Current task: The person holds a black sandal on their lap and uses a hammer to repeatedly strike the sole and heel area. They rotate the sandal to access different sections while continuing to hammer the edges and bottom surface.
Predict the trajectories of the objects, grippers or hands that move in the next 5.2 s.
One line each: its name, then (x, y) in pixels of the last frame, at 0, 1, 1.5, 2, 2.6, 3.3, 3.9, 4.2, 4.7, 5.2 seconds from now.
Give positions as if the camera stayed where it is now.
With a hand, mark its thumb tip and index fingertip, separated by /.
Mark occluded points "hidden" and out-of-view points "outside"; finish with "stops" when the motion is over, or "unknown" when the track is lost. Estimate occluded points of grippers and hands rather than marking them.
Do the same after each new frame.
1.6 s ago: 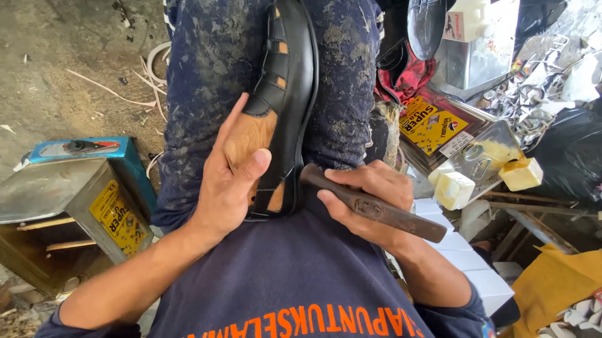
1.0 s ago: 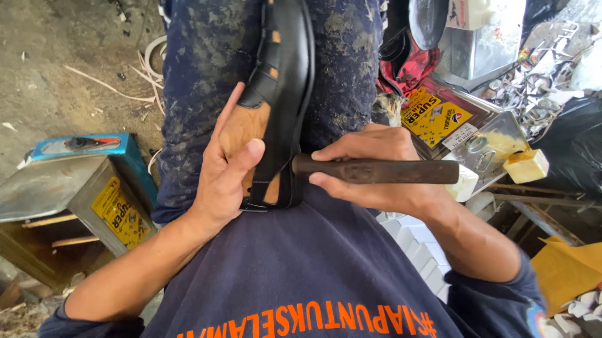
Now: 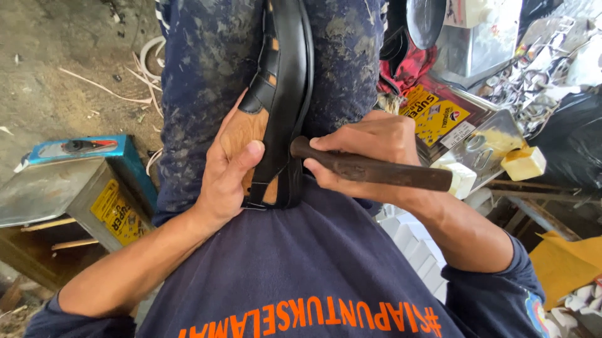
cobbler's hammer with wooden handle: (362, 169) (357, 179) (365, 166) (376, 143) (369, 148) (376, 145) (373, 146) (388, 153) (418, 120) (413, 116)
left hand: (262, 140)/(250, 92) (256, 76)/(248, 25) (263, 80)/(254, 24) (274, 75)/(261, 21) (274, 74)/(259, 17) (276, 71)/(263, 14) (282, 76)/(276, 9) (282, 77)/(273, 16) (286, 82)/(280, 17) (285, 84)/(279, 18)
right hand: (309, 159)/(308, 147) (314, 160)/(325, 144) (318, 155)/(324, 138) (321, 130)/(328, 118) (325, 127)/(334, 112) (332, 124)/(344, 104) (316, 133)/(319, 124) (342, 136)/(353, 116) (349, 116)/(354, 105) (353, 106)/(358, 85)

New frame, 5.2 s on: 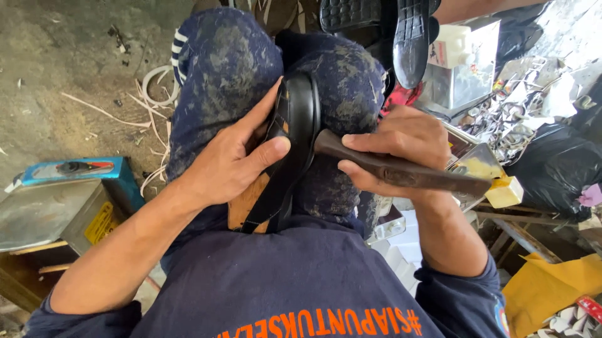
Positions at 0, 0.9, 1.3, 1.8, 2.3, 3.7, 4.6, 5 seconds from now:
black sandal on wooden last: (282, 154) (282, 164) (283, 164) (303, 147) (287, 122) (294, 127) (286, 125) (289, 120)
cobbler's hammer with wooden handle: (397, 172) (409, 141) (413, 123) (496, 131) (422, 181) (419, 188) (447, 165) (432, 190)
left hand: (286, 140)/(281, 78) (287, 143)/(284, 83) (292, 142)/(286, 82) (301, 167)/(313, 66) (341, 135)/(328, 55) (338, 138)/(340, 60) (338, 137)/(341, 73) (363, 156)/(356, 85)
right hand: (345, 160)/(349, 142) (351, 146)/(353, 125) (351, 134)/(351, 120) (447, 119)/(444, 100) (388, 157)/(395, 135) (375, 171)/(382, 152) (383, 162)/(384, 140) (380, 184)/(383, 162)

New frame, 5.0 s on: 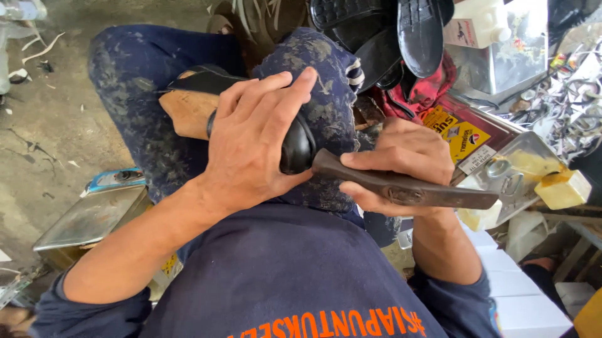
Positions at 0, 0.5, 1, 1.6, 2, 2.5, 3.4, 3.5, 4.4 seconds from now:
black sandal on wooden last: (243, 122) (247, 120) (240, 119) (239, 114) (235, 106) (233, 108) (241, 106) (243, 107) (252, 155)
cobbler's hammer with wooden handle: (403, 189) (403, 178) (416, 173) (412, 153) (408, 144) (427, 149) (359, 208) (360, 206) outside
left hand: (333, 154)/(306, 80) (321, 143)/(310, 75) (336, 147)/(314, 82) (331, 161)/(308, 82) (311, 135)/(314, 90) (218, 96)/(219, 76) (225, 90)/(199, 70) (228, 89)/(199, 72) (267, 168)/(251, 145)
right hand: (344, 183)/(347, 159) (348, 168)/(355, 149) (333, 166)/(338, 146) (351, 155)/(356, 134) (344, 152)/(348, 140) (383, 141)/(383, 128) (308, 188)/(318, 173) (306, 188)/(316, 176) (589, 274)/outside

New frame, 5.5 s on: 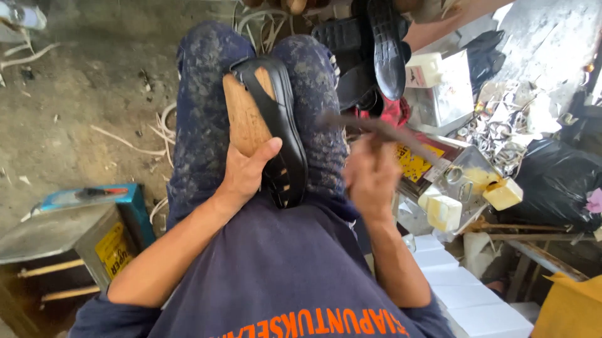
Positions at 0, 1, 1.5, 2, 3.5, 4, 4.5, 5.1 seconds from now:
black sandal on wooden last: (269, 130) (252, 104) (244, 101) (244, 103) (235, 102) (235, 106) (259, 113) (295, 149)
cobbler's hammer with wooden handle: (381, 130) (368, 109) (369, 93) (474, 105) (439, 108) (422, 103) (424, 114) (425, 136)
left hand: (284, 145)/(264, 121) (272, 124)/(253, 100) (266, 126)/(243, 99) (264, 124)/(244, 100) (302, 120)/(266, 86) (305, 122)/(273, 88) (317, 129)/(282, 93) (343, 142)/(333, 109)
right hand: (360, 148)/(353, 157) (351, 131)/(345, 125) (347, 112)/(353, 100) (345, 113)/(362, 119) (388, 122)/(376, 135) (374, 117)/(373, 124) (395, 125)/(383, 134) (401, 146)/(401, 142)

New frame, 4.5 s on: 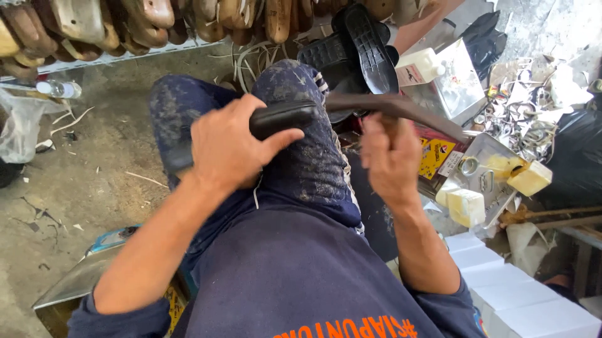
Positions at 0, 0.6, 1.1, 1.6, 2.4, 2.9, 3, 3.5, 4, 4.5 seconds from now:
black sandal on wooden last: (243, 133) (281, 160) (271, 164) (280, 162) (288, 159) (278, 163) (281, 160) (285, 157) (281, 152) (287, 152)
cobbler's hammer with wooden handle: (393, 106) (396, 127) (355, 133) (399, 133) (391, 147) (368, 140) (410, 127) (392, 102) (371, 79) (388, 110)
left hand: (298, 139)/(261, 112) (325, 146)/(309, 117) (322, 146)/(305, 120) (311, 163)/(312, 125) (321, 158)/(322, 127) (322, 153)/(311, 125) (323, 154)/(310, 125) (317, 154)/(311, 125) (314, 146)/(309, 126) (322, 149)/(306, 110)
right hand: (367, 122)/(360, 132) (375, 141)/(376, 137) (339, 147)/(342, 123) (385, 142)/(378, 148) (377, 155)/(371, 162) (352, 155)/(364, 132) (369, 140)/(364, 127) (378, 117)/(379, 126) (361, 104)/(368, 116) (378, 120)/(375, 132)

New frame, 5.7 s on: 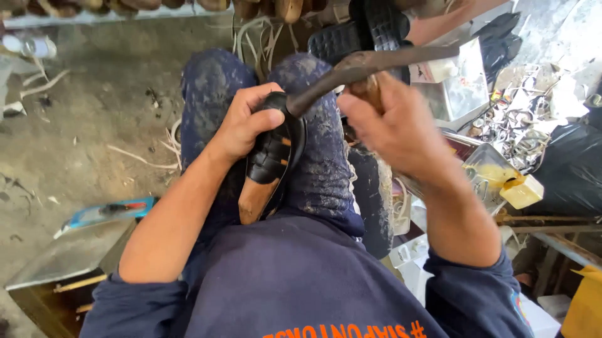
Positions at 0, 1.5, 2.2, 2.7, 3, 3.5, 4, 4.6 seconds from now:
black sandal on wooden last: (273, 156) (271, 162) (262, 152) (261, 144) (257, 130) (256, 126) stops
cobbler's hammer with wooden handle: (362, 68) (325, 98) (395, 101) (355, 151) (322, 119) (332, 128) (339, 143) (407, 147)
left hand: (283, 109)/(279, 111) (270, 178)/(244, 132) (265, 179)/(240, 132) (260, 166)/(240, 126) (252, 144)/(257, 125) (249, 137)/(258, 127) (259, 133)/(255, 112) (246, 125)/(262, 110)
right hand: (349, 91)/(356, 104) (366, 109)/(373, 106) (347, 122)/(343, 148) (332, 154)/(334, 189) (302, 121)/(313, 122) (314, 135)/(325, 146) (345, 136)/(342, 162) (370, 157)/(359, 157)

